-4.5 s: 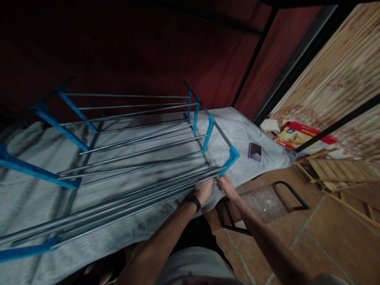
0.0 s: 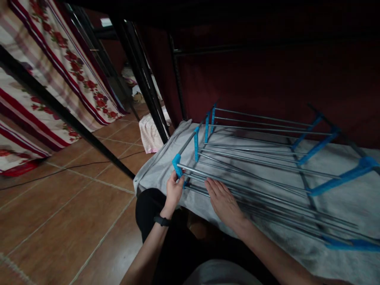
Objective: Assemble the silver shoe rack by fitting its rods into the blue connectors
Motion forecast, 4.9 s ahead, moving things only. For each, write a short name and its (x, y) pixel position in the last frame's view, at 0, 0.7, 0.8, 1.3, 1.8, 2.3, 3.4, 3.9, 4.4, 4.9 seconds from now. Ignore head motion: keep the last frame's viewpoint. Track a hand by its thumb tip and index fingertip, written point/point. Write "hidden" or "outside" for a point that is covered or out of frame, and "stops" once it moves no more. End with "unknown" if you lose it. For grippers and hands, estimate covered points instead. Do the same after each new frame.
right hand: (215, 195)/(205, 183) (213, 186)/(205, 183) (213, 186)/(206, 183) (206, 184)/(198, 177) (205, 184)/(198, 177) (205, 184)/(198, 177) (207, 184)/(197, 177) (199, 182)/(196, 179) (191, 178)/(184, 175) (191, 178)/(185, 176)

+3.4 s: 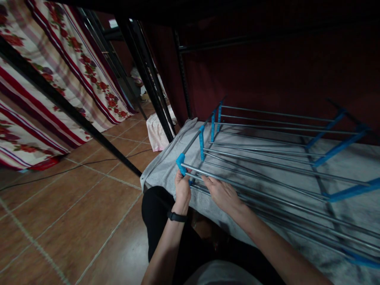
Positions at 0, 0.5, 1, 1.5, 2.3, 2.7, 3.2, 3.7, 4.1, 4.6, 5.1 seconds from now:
left hand: (191, 174)/(187, 173) (188, 176)/(188, 172) (190, 175)/(188, 169) (190, 175)/(189, 169) (193, 185)/(191, 176) (192, 186)/(193, 179) (192, 186)/(193, 179) stops
right hand: (211, 185)/(201, 178) (202, 183)/(200, 179) (194, 178)/(188, 174) (195, 178)/(189, 176) (210, 194)/(208, 188) (206, 190)/(204, 188) (204, 190)/(203, 189) (204, 190)/(203, 191) (204, 187)/(201, 187) stops

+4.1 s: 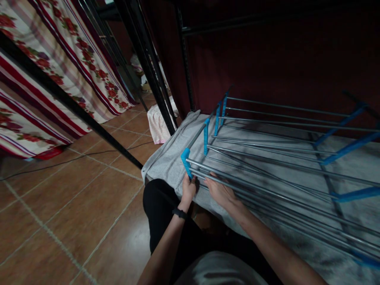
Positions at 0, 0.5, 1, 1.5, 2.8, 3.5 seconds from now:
left hand: (195, 177)/(195, 174) (195, 178)/(196, 175) (195, 179)/(196, 174) (196, 181)/(196, 175) (195, 184)/(196, 183) (197, 184)/(196, 184)
right hand: (206, 183)/(203, 182) (206, 184)/(203, 182) (206, 184)/(203, 182) (207, 185)/(204, 181) (220, 196)/(216, 191) (220, 196)/(215, 192)

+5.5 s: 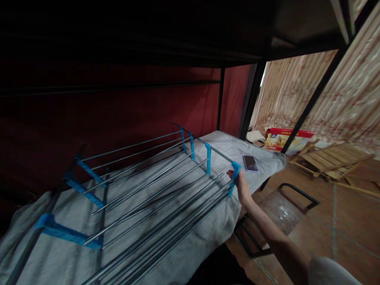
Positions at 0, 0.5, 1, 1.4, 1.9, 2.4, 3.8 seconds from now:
right hand: (240, 171)/(229, 170) (244, 161)/(234, 163) (237, 162)/(229, 167) (237, 161)/(228, 167) (238, 162)/(230, 167) (237, 162)/(230, 166) (237, 162)/(233, 171)

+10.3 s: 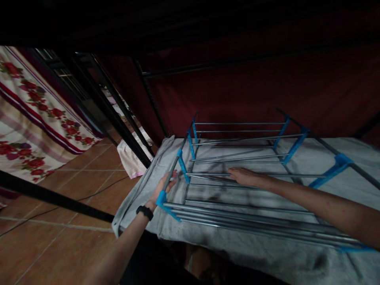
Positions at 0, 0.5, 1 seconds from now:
left hand: (178, 181)/(177, 173) (191, 177)/(187, 171) (191, 173)/(188, 172)
right hand: (231, 177)/(230, 180) (204, 177)/(199, 177) (192, 174)/(188, 175)

